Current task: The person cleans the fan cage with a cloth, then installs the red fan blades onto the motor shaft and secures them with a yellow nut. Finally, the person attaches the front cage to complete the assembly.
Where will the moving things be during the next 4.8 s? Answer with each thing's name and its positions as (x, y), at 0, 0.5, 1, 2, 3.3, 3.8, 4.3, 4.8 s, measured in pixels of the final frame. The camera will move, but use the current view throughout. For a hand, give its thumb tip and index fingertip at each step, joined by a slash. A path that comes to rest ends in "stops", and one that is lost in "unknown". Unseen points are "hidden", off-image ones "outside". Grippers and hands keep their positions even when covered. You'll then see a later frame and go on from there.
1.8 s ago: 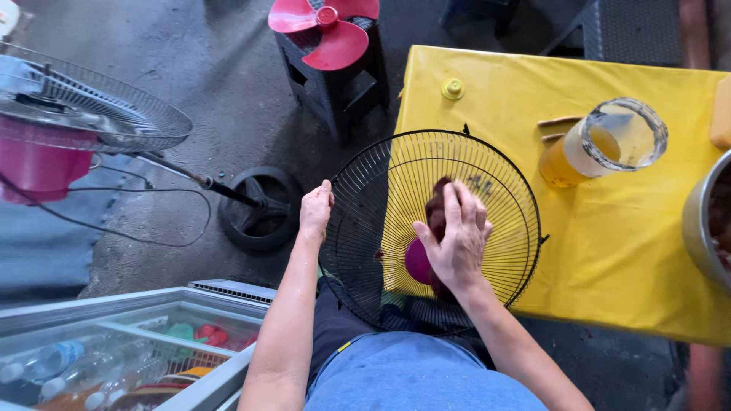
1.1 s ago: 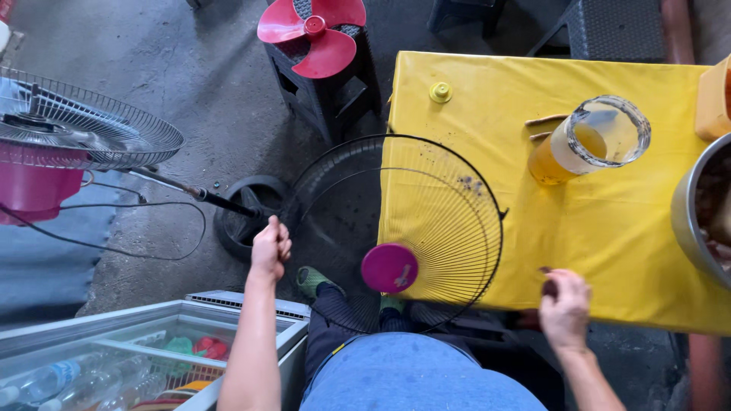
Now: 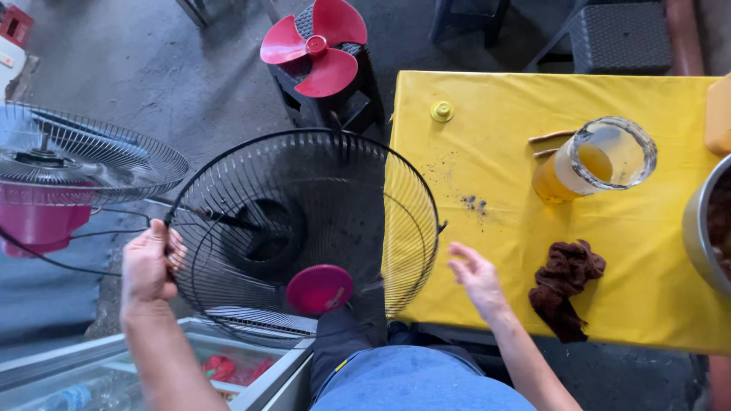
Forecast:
black wire front fan cage with pink hub: (306, 242) (266, 219) (312, 253) (335, 237) (313, 268) (315, 268) (317, 260) (304, 262)
clear plastic jar of amber oil: (592, 161) (592, 161) (594, 162) (505, 238) stops
left hand: (157, 218)/(174, 239) (230, 202)/(221, 220) (259, 238)/(252, 253) (289, 250)/(267, 267) (321, 301)/(286, 312) (294, 289)/(263, 306) (246, 286)/(228, 306) (199, 303)/(201, 315)
right hand: (458, 260)/(457, 245) (597, 204)/(622, 183) (603, 190)/(607, 190) (509, 275)/(515, 268) (445, 222)/(438, 212) (428, 209)/(425, 201) (396, 191)/(404, 172) (367, 181)/(363, 177)

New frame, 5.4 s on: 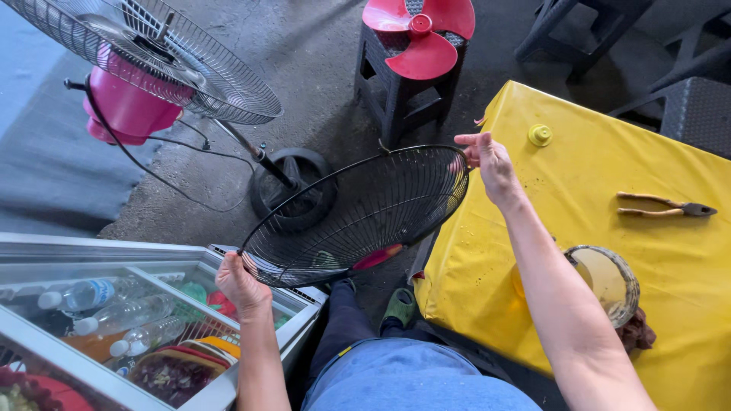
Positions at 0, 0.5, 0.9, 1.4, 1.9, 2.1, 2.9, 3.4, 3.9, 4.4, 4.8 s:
black wire front fan cage with pink hub: (360, 219) (359, 221) (373, 232) (377, 224) (373, 226) (369, 226) (367, 233) (362, 242) (346, 231) (342, 232) (343, 236)
left hand: (232, 253)/(243, 266) (253, 246)/(242, 248) (376, 213)/(369, 211) (398, 207)/(379, 215) (422, 221)/(399, 227) (423, 227)/(401, 232) (409, 223)/(386, 228) (377, 224)/(357, 233) (348, 218)/(333, 229) (342, 215)/(328, 226) (354, 221)/(337, 230)
right hand: (488, 133)/(458, 138) (428, 144)/(428, 144) (372, 186)/(382, 173) (599, 281)/(583, 274) (563, 286)/(555, 269) (491, 234)/(487, 217) (455, 224)/(455, 215) (422, 218)/(427, 210) (457, 268)/(487, 245) (432, 249)/(458, 227) (405, 212)/(400, 206)

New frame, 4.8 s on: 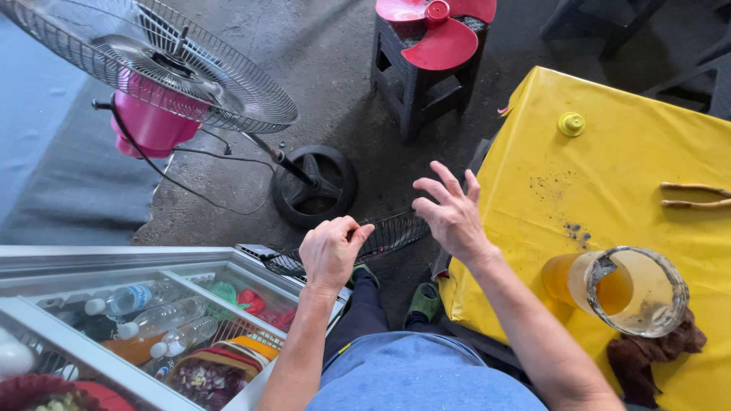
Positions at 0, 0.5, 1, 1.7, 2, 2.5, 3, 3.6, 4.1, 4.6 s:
black wire front fan cage with pink hub: (360, 242) (358, 240) (365, 235) (372, 236) (371, 236) (401, 230) (414, 225) (410, 219) (429, 226) (425, 234)
left hand: (370, 226)/(353, 235) (365, 222)/(348, 234) (359, 217)/(344, 228) (360, 221)/(345, 229) (357, 219)/(343, 228) (401, 231)/(380, 236) (419, 255)/(400, 249) (445, 275)/(431, 273) (450, 280)/(432, 278) (441, 259)/(422, 252)
right hand: (422, 214)/(417, 207) (420, 210)/(420, 206) (414, 200)/(414, 194) (423, 206)/(420, 200) (424, 198)/(420, 193) (537, 225)/(536, 206) (624, 282)/(607, 260) (559, 277)/(541, 257) (475, 253)/(480, 240) (472, 220)/(470, 211)

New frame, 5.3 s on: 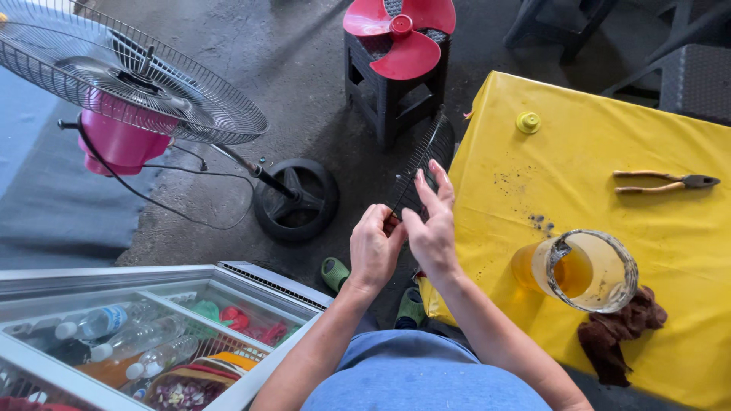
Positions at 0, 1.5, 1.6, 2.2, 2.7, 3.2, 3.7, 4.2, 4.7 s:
black wire front fan cage with pink hub: (417, 183) (368, 202) (370, 202) (366, 203) (371, 201) (367, 200) (380, 206) (417, 163) (390, 125)
left hand: (407, 222)/(396, 222) (364, 146)/(352, 159) (367, 146)/(355, 159) (366, 148)/(355, 162) (367, 152)/(355, 164) (379, 149)/(362, 153) (412, 166)/(391, 141) (339, 242)/(343, 233) (304, 216)/(291, 182)
right hand: (408, 211)/(416, 175) (548, 258)/(528, 242) (496, 260)/(483, 245) (452, 247)/(453, 241) (441, 250)/(452, 251) (454, 239)/(463, 240) (481, 221)/(484, 222) (531, 207)/(532, 211) (488, 222)/(492, 208)

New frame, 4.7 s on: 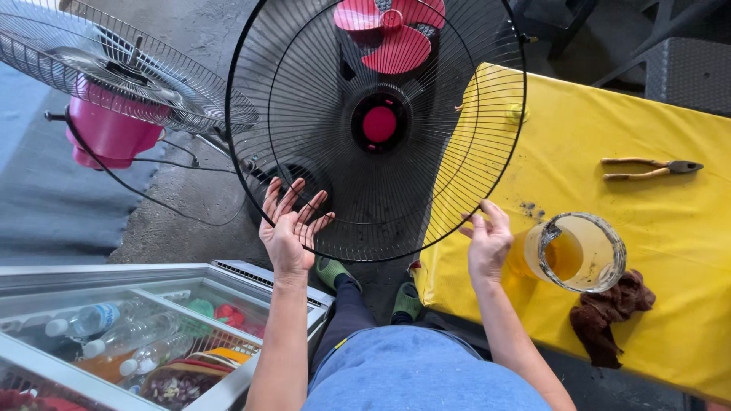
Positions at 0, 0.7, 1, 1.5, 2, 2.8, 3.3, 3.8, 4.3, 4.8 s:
black wire front fan cage with pink hub: (377, 120) (376, 124) (375, 124) (382, 125) (374, 118) (387, 129) (390, 142) (387, 161) (392, 176) (384, 184)
left hand: (293, 213)/(278, 179) (293, 211)/(278, 174) (294, 209)/(279, 172) (295, 208)/(279, 169) (287, 211)/(270, 170) (291, 212)/(280, 169) (284, 222)/(277, 177) (277, 243)/(273, 198) (277, 245)/(274, 203) (286, 243)/(280, 203)
right hand: (476, 214)/(479, 201) (464, 238)/(464, 215) (570, 251)/(563, 238) (565, 260)/(556, 253) (483, 245)/(479, 210) (556, 259)/(557, 260) (584, 236)/(572, 220) (524, 177)/(536, 141) (537, 162)/(541, 159) (565, 260)/(570, 266)

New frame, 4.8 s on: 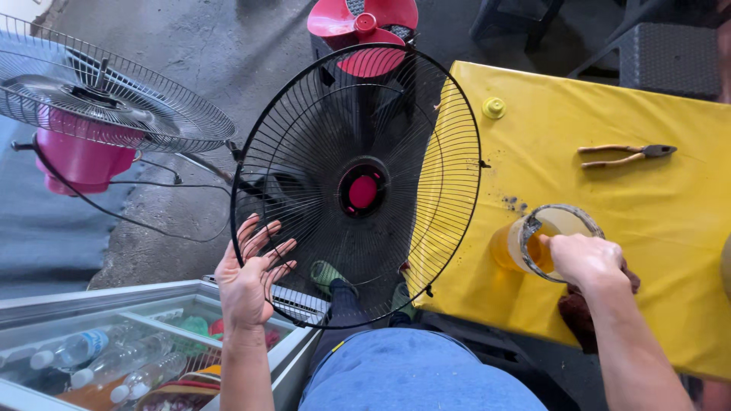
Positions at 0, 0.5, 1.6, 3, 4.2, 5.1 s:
black wire front fan cage with pink hub: (360, 188) (374, 200) (383, 220) (380, 213) (380, 217) (342, 170)
left hand: (264, 257)/(255, 216) (277, 266)/(269, 227) (288, 279)/(285, 239) (284, 265)/(280, 227) (285, 266)/(282, 230) (280, 249)/(254, 213)
right hand: (548, 247)/(554, 253) (559, 215)/(543, 201) (461, 106)/(457, 100) (553, 249)/(544, 246) (448, 106)/(453, 93) (542, 214)/(523, 196)

